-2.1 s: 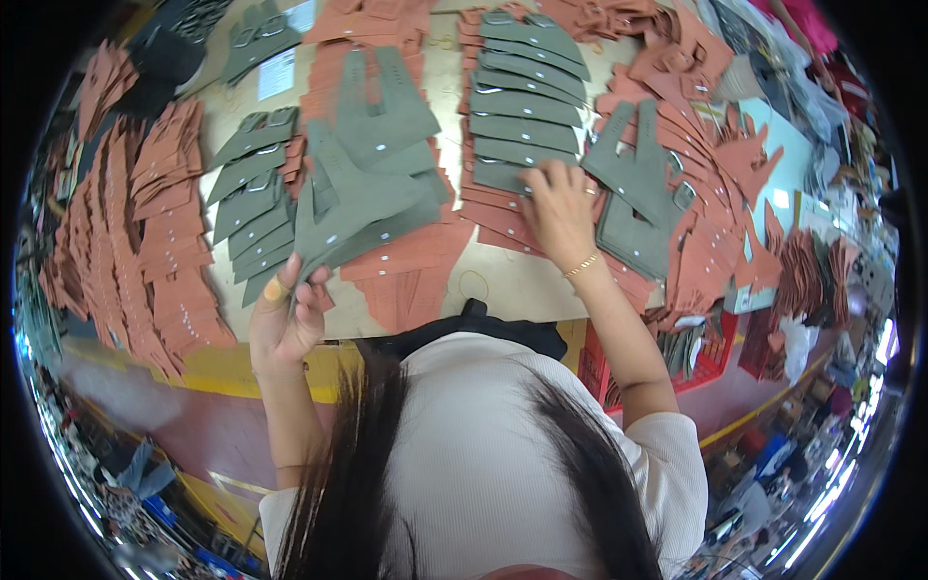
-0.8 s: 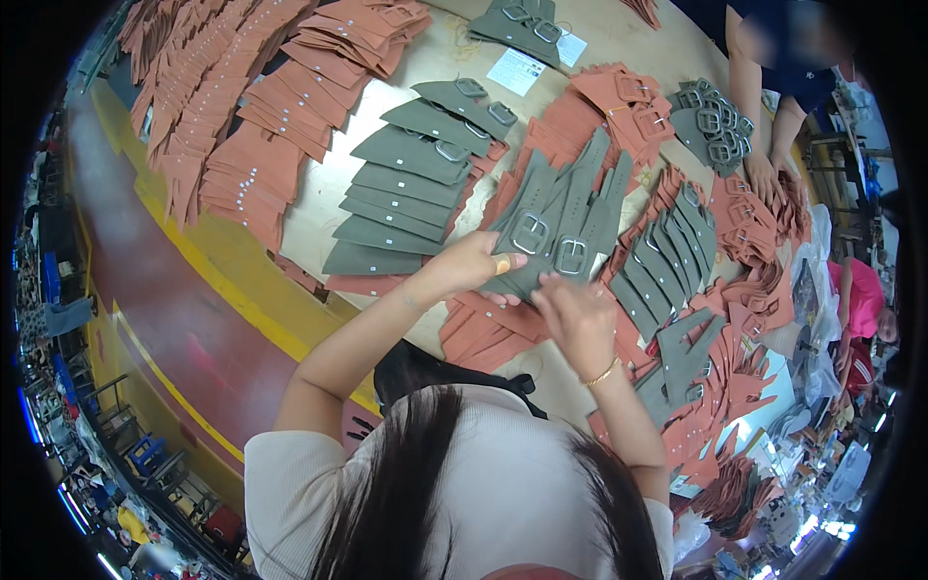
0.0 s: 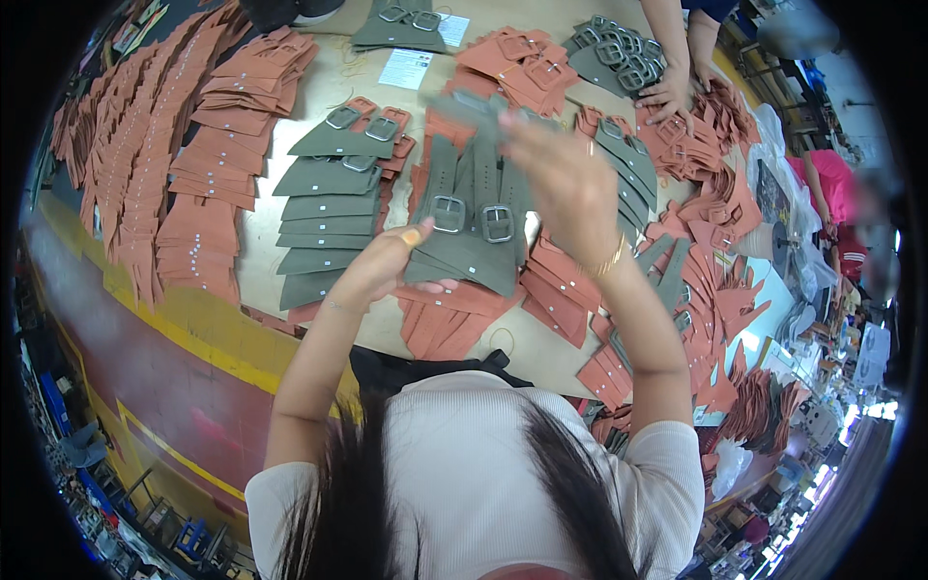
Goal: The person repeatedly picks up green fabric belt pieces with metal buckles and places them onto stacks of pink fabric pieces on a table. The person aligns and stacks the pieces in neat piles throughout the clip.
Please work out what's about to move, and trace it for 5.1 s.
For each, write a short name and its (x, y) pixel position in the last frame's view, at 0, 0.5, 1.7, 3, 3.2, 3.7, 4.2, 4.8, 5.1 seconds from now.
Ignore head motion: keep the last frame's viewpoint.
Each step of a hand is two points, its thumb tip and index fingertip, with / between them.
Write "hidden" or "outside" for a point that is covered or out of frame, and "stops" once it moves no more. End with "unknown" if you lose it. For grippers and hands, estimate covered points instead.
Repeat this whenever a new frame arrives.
bunch of green strap pieces: (467, 196) (484, 181) hidden hidden hidden hidden hidden hidden hidden
green buckle piece: (478, 113) (465, 233) (396, 33) stops
green forked strap piece: hidden hidden (467, 256) (467, 256) (467, 256) (467, 256) (467, 256) (469, 253) (477, 295)
green forked strap piece: hidden hidden hidden hidden hidden hidden hidden (691, 310) (740, 328)
left hand: (430, 215)/(447, 243) (453, 240)/(443, 222) (350, 75)/(336, 76) (426, 210)/(410, 185) (431, 205)/(412, 179) (431, 185)/(409, 172) (400, 240)/(379, 224) (433, 253)/(421, 237) (413, 295)/(437, 288)
right hand: (525, 165)/(508, 155) (532, 283)/(517, 271) (656, 318)/(661, 320) (656, 343)/(666, 349) (658, 339)/(668, 347) (668, 322)/(674, 328) (665, 348)/(666, 334) (699, 336)/(702, 321) (747, 353)/(750, 337)

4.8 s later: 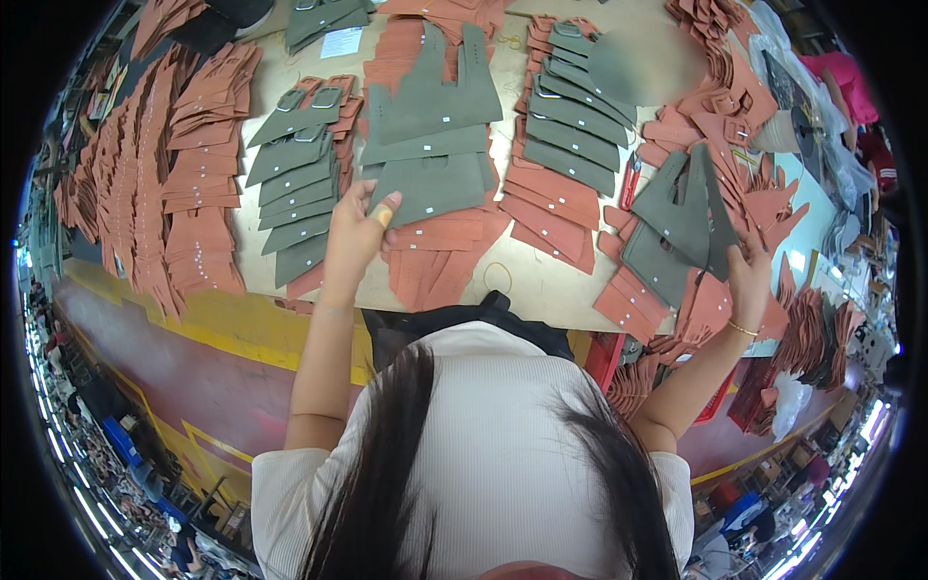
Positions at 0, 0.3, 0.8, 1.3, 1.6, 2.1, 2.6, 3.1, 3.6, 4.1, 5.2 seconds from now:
green forked strap piece: (428, 188) (415, 225) (424, 155) (388, 157) (380, 157) (384, 158) (382, 167) hidden hidden hidden hidden
green forked strap piece: (716, 217) (774, 230) (640, 108) (422, 167) (422, 177) (430, 178) (425, 177) (430, 119) (432, 113) (425, 108) (435, 114)
green buckle piece: (568, 165) (568, 165) (568, 165) (568, 165) (568, 165) (581, 149) (437, 120) (428, 174) (446, 164) (447, 156) (447, 175)
green buckle piece: hidden hidden hidden hidden hidden (297, 261) (297, 261) (297, 261) (297, 261) (297, 261) (254, 262)
left hand: (396, 198)/(385, 186) (356, 240)/(388, 229) (381, 178)/(393, 175) (374, 166)/(386, 178) (385, 184)/(387, 180) (389, 186)/(396, 185) (357, 157)/(404, 180) (411, 182)/(419, 179) (417, 188)/(428, 181) (427, 186)/(419, 179) (415, 192)/(407, 167)
right hand: (730, 247)/(732, 230) (787, 262)/(789, 242) (705, 165)/(704, 129) (452, 194)/(458, 174) (539, 210)/(559, 186) (598, 173)/(591, 164) (487, 174)/(470, 160) (420, 189)/(403, 179) (329, 194)/(324, 183) (330, 215)/(338, 215) (285, 250)/(285, 239)

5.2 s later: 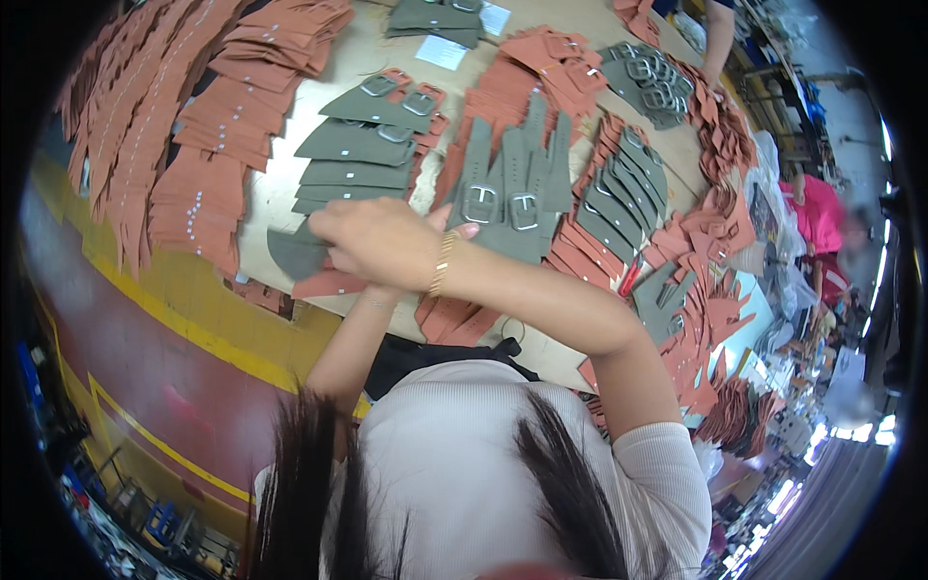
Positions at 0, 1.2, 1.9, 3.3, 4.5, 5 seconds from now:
green buckle piece: (302, 249) (496, 67) (424, 14) (437, 17) stops
green forked strap piece: hidden (518, 181) (518, 181) (510, 161) (501, 184) (480, 159)
green forked strap piece: hidden hidden hidden (643, 299) (702, 263) (504, 190)
left hand: (470, 232)/(459, 203) (463, 53)/(456, 30) (400, 19)/(364, 3) (470, 159)/(444, 150) (463, 165)/(450, 174) (466, 177)/(451, 185)
right hand: (337, 248)/(341, 236) (620, 250)/(622, 244) (660, 281)/(662, 276) (636, 336)/(653, 336) (727, 303)/(733, 286) (534, 218)/(546, 208)

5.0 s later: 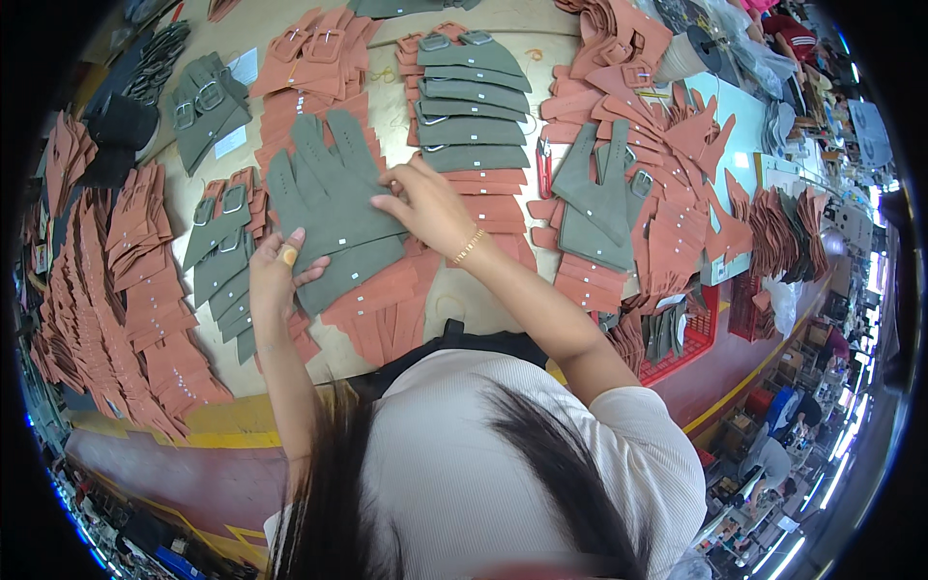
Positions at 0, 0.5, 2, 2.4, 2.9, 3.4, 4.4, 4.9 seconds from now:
green forked strap piece: (342, 203) (339, 201) (306, 173) (317, 156) (314, 161) (318, 148) hidden hidden
green buckle piece: (476, 158) (473, 154) (352, 190) (363, 184) (353, 205) (349, 185) hidden hidden
green buckle piece: hidden hidden (241, 286) (243, 290) (217, 208) (319, 221) (195, 125) (206, 128)
left hand: (299, 226)/(305, 234) (306, 227)/(311, 234) (335, 207)/(321, 217) (343, 197)/(333, 213) (320, 217)/(327, 209) (313, 212)/(318, 218) (187, 156)/(172, 156) (241, 220)/(228, 207)
right hand: (387, 203)/(395, 183) (487, 198)/(498, 165) (246, 296)/(239, 295) (255, 289)/(253, 287) (235, 194)/(230, 189) (370, 241)/(369, 237) (640, 191)/(647, 188) (603, 206)/(625, 198)

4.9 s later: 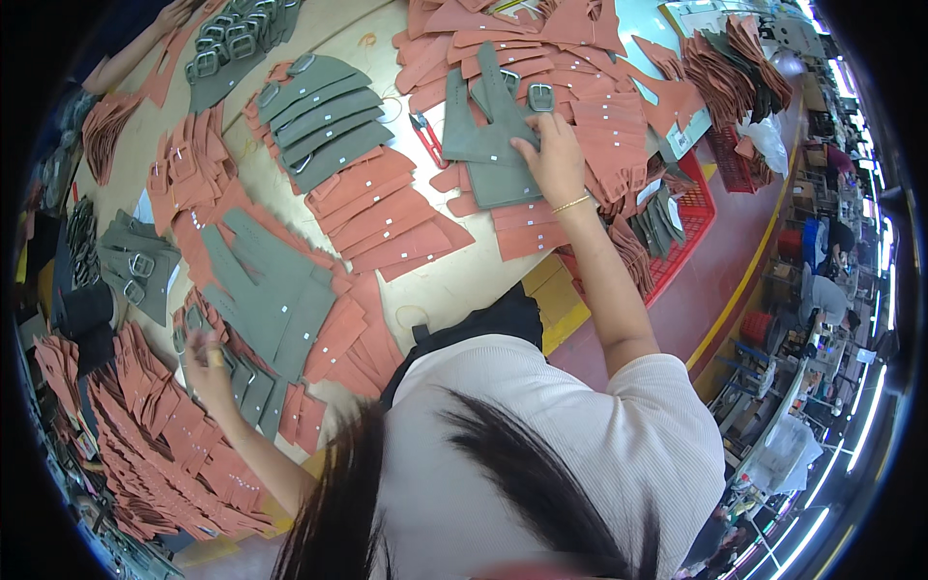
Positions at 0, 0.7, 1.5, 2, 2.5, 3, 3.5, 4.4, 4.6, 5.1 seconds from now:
green forked strap piece: (273, 294) (280, 286) (291, 326) (261, 319) (260, 320) (282, 314) hidden hidden hidden hidden
green forked strap piece: hidden (507, 154) (262, 312) (287, 296) (288, 296) (279, 295) (242, 274) (230, 287) (233, 281) (240, 275)
green forked strap piece: (486, 123) (491, 128) (223, 290) (417, 119) (469, 132) (435, 194) stops
green buckle piece: hidden hidden hidden hidden hidden (279, 100) (282, 301) (264, 293) (266, 289) (289, 297)
green buckle piece: hidden hidden hidden hidden hidden hidden hidden (261, 398) (258, 402) (179, 330)
left hand: (210, 333)/(197, 327) (286, 335)/(251, 332) (246, 348)/(271, 336) (270, 338)/(278, 342) (272, 339)/(281, 338) (271, 330)/(289, 332) (265, 320)/(290, 315) (276, 312)/(291, 327) (282, 309)/(289, 326) (272, 323)/(292, 315)
right hand: (513, 141)/(532, 121) (538, 144)/(548, 132) (268, 278)/(271, 256) (483, 111)/(473, 100) (391, 97)/(383, 85) (297, 60)/(300, 51) (320, 309)/(310, 310) (284, 395)/(266, 398) (277, 404)/(273, 401) (216, 338)/(206, 331)

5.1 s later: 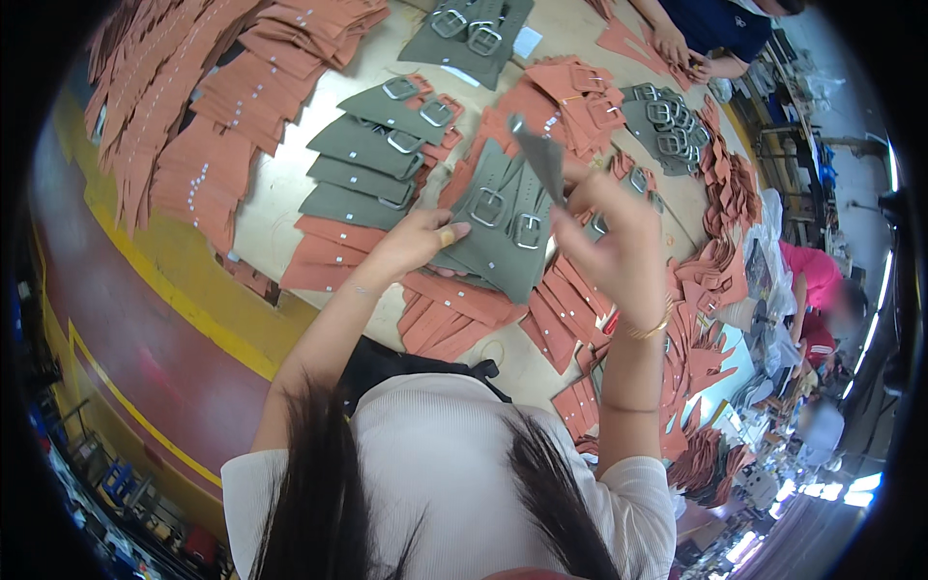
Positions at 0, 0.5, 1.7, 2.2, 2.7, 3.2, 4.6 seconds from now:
green buckle piece: (541, 157) (500, 226) (468, 50) stops
green forked strap piece: hidden hidden (468, 219) (468, 219) (480, 217) (477, 197) (470, 181)
left hand: (468, 224)/(466, 238) (496, 231)/(484, 218) (392, 63)/(384, 46) (439, 232)/(429, 200) (459, 256)/(449, 216) (468, 216)/(446, 194) (464, 193)/(455, 163)
right hand: (553, 220)/(572, 216) (507, 283)/(515, 279) (616, 381)/(632, 378) (611, 382)/(635, 383) (614, 383)/(636, 383) (638, 384)/(651, 382) (613, 377)/(629, 376)

